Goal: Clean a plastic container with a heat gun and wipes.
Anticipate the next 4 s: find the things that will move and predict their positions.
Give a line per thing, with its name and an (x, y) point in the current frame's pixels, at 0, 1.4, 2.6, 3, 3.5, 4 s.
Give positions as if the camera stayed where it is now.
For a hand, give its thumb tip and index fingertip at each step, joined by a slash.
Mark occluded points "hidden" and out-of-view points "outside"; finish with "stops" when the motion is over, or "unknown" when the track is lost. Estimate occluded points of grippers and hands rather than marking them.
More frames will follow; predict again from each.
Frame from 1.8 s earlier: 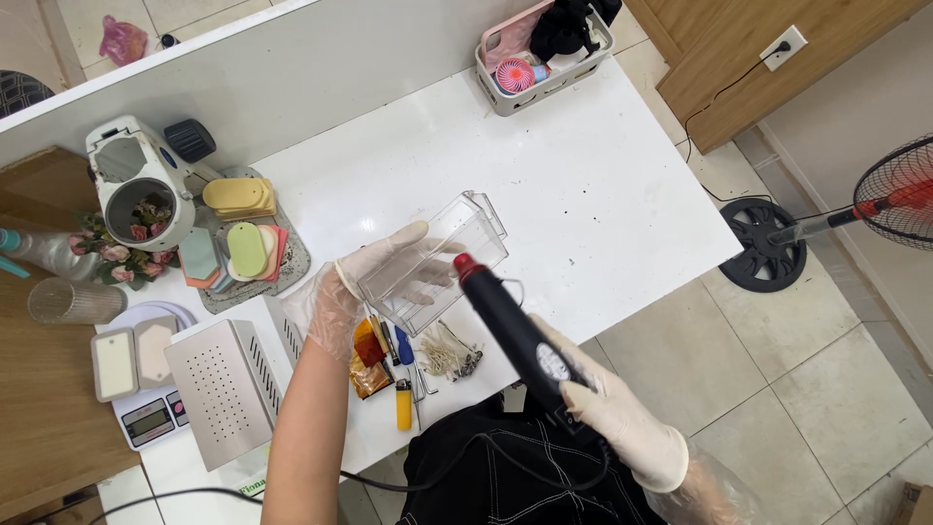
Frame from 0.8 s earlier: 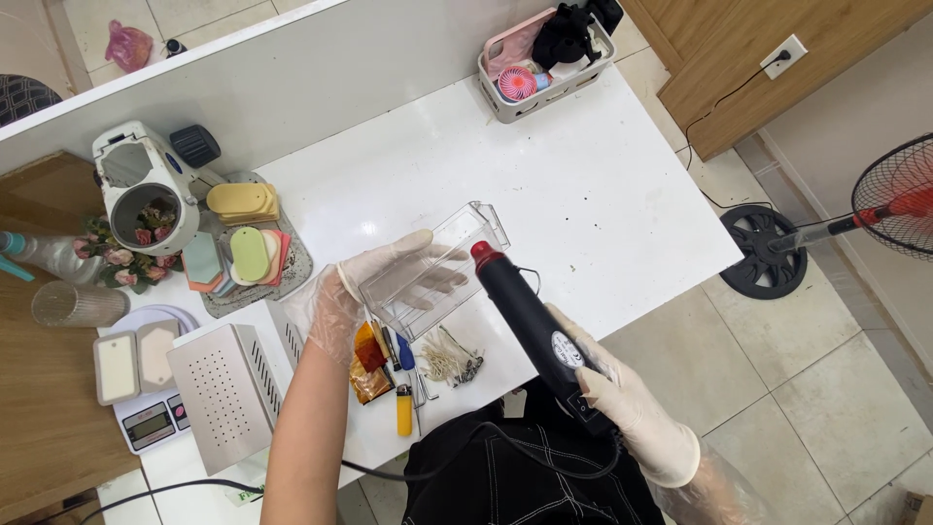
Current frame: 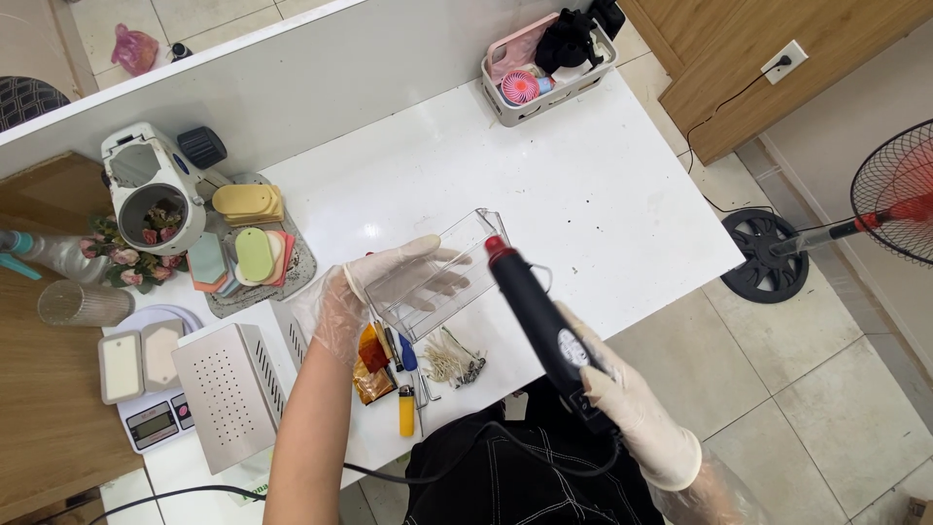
clear plastic container: (439, 274) (441, 266) (445, 267) (442, 263) (424, 257) (413, 256)
black heat gun with red nozzle: (545, 325) (542, 319) (531, 335) (535, 332) (561, 308) (548, 295)
left hand: (431, 238)/(465, 263) (434, 227)/(469, 252) (434, 227)/(473, 254) (432, 225)/(467, 250) (411, 222)/(448, 246) (390, 220)/(434, 245)
right hand: (583, 367)/(563, 321) (573, 362)/(559, 321) (557, 377)/(543, 321) (577, 370)/(529, 325) (546, 385)/(516, 334) (569, 336)/(523, 328)

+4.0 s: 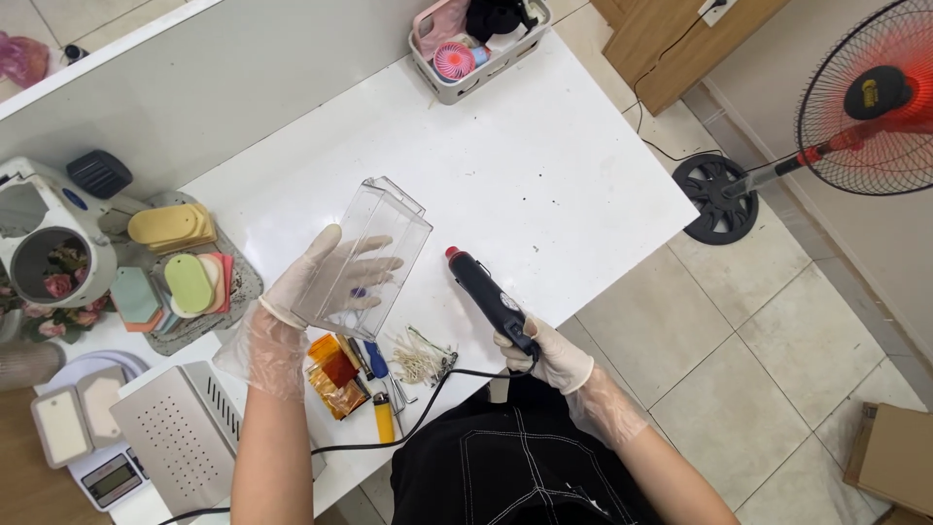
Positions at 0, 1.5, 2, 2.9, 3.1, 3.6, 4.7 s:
clear plastic container: (363, 260) (364, 279) (378, 274) (347, 260) (359, 279) (361, 265) (315, 253)
black heat gun with red nozzle: (490, 300) (300, 348) stops
small white wipe: hidden (429, 268) (370, 324) (315, 349) (305, 236) (314, 293) (304, 332)
left hand: (329, 227)/(386, 243) (301, 276)/(354, 246) (302, 285)/(338, 233) (278, 281)/(323, 258) (303, 274)/(340, 284) (306, 278)/(338, 295) (250, 267)/(285, 284)
right hand: (537, 320)/(493, 314) (439, 274)/(439, 235) (397, 338)/(366, 330) (349, 363)/(303, 354) (345, 265)/(290, 249) (331, 323)/(304, 310) (334, 351)/(309, 331)

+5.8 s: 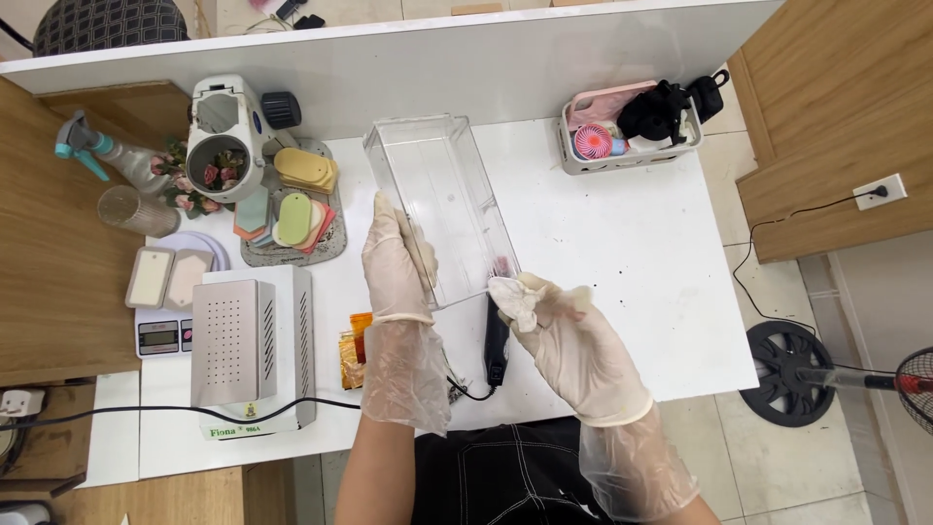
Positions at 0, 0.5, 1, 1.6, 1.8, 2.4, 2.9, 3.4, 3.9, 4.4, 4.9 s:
clear plastic container: (442, 209) (427, 202) (444, 209) (461, 209) (459, 209) (469, 196) (465, 211) (468, 242) (473, 236) (460, 243) (457, 262)
small white wipe: (512, 299) (473, 285) (466, 319) (475, 318) (521, 290) (514, 322) (471, 311) (449, 311) (454, 285) (453, 206) (461, 189)
left hand: (372, 197)/(401, 227) (365, 228)/(407, 243) (373, 228)/(418, 254) (389, 227)/(431, 265) (388, 232)/(429, 260) (395, 220)/(434, 257) (400, 222)/(432, 266) (412, 245)/(435, 279) (408, 238)/(433, 274) (406, 236)/(428, 271) (396, 252)/(425, 251)
right hand: (562, 301)/(521, 283) (472, 317)/(474, 287) (509, 336)/(478, 321) (480, 347)/(474, 328) (529, 312)/(523, 301) (532, 349)/(528, 334) (501, 327)/(471, 301) (487, 343)/(446, 309) (491, 324)/(453, 292) (488, 252)/(450, 209) (484, 232)/(447, 188)

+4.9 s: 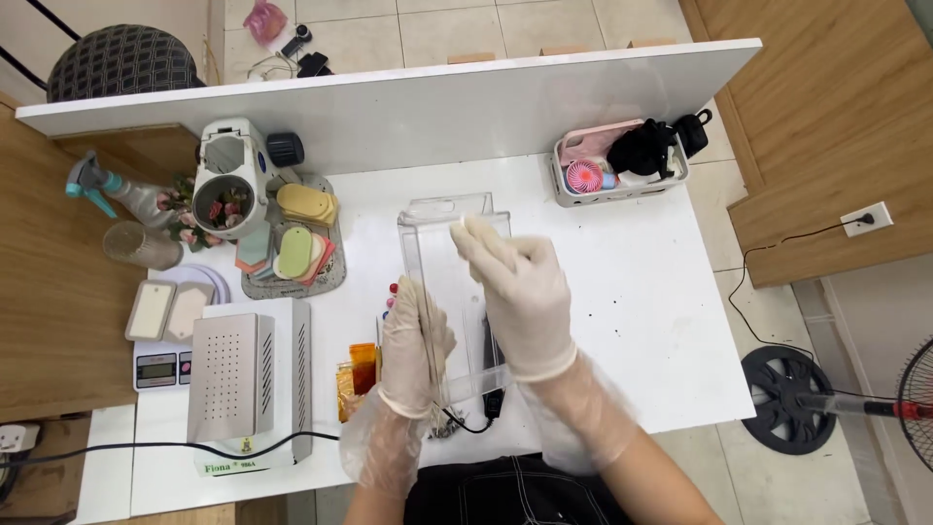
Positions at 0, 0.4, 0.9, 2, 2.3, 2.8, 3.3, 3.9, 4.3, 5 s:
clear plastic container: (455, 299) (457, 305) (447, 302) (443, 281) (438, 264) (419, 253) (416, 257) (451, 271) (454, 271) (475, 304)
small white wipe: (462, 232) (471, 238) (485, 251) (475, 360) (476, 351) (484, 348) (537, 351) (503, 296) (469, 323) (482, 236)
left hand: (398, 288)/(426, 288) (403, 284)/(420, 325) (390, 291)/(408, 329) (375, 264)/(399, 305) (368, 266)/(396, 306) (353, 268)/(392, 297) (345, 268)/(379, 314) (386, 262)/(420, 302) (387, 259)/(421, 299) (406, 276)/(424, 322)
right hand: (482, 271)/(450, 231) (501, 277)/(466, 235) (507, 287)/(480, 248) (492, 375)/(471, 356) (505, 364)/(478, 343) (498, 372)/(485, 350) (583, 350)/(525, 329) (506, 334)/(497, 306) (490, 354)/(466, 332) (490, 263)/(470, 232)

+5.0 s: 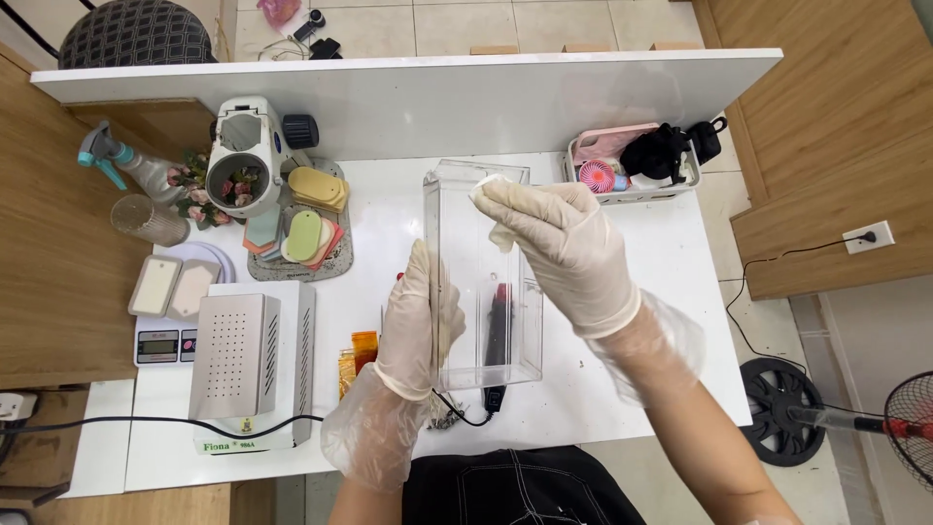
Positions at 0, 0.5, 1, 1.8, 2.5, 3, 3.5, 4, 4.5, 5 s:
clear plastic container: (483, 274) (479, 280) (495, 282) (513, 261) (518, 265) (577, 288) (559, 312) (536, 343) (442, 323) (392, 340)
black heat gun with red nozzle: (497, 346) (497, 346) (497, 346) (497, 346) (497, 346) (497, 346) (497, 346) (497, 346) (497, 346) (510, 316)
small white wipe: (493, 200) (507, 219) (494, 258) (558, 308) (623, 291) (721, 310) (698, 319) (629, 306) (585, 235) hidden
left hand: (413, 245)/(432, 292) (404, 250)/(427, 295) (420, 278)/(457, 312) (458, 285)/(476, 324) (560, 357)/(500, 300) (434, 373)/(334, 332) (542, 353)/(496, 223) (512, 308)/(497, 289) (402, 282)/(426, 270) (341, 322)/(397, 332)
right hand: (500, 229)/(481, 193) (509, 249)/(497, 229) (510, 289)/(498, 268) (573, 321)/(565, 306) (617, 243)/(623, 270) (721, 308)/(702, 318) (691, 319)/(677, 330) (598, 269)/(608, 289) (582, 209)/(567, 225) (529, 358)/(487, 351)

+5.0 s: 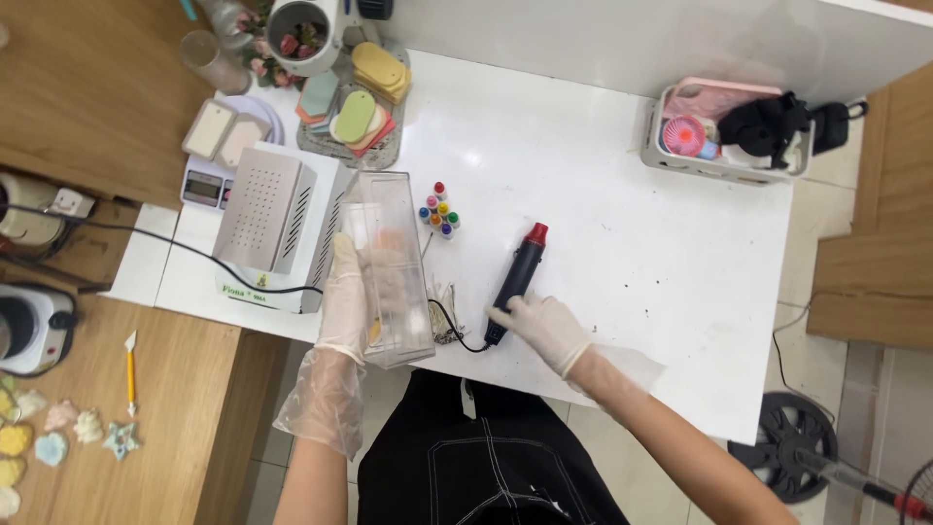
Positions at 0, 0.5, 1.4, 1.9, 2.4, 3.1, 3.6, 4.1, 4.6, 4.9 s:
clear plastic container: (388, 268) (378, 282) (252, 337) (240, 385) (170, 441) (96, 485) (127, 504) outside outside outside
black heat gun with red nozzle: (516, 281) (509, 320) (354, 350) (305, 336) outside outside outside outside outside outside
left hand: (336, 238)/(397, 260) (339, 254)/(399, 257) (160, 356)/(225, 322) (159, 411)/(232, 373) (85, 474)/(170, 441) (7, 516)/(98, 493) outside/(130, 512) outside outside outside
right hand: (531, 322)/(490, 301) (506, 332)/(479, 290) (478, 210)/(487, 169) (440, 204)/(429, 198) (203, 461)/(197, 403) outside outside outside outside outside

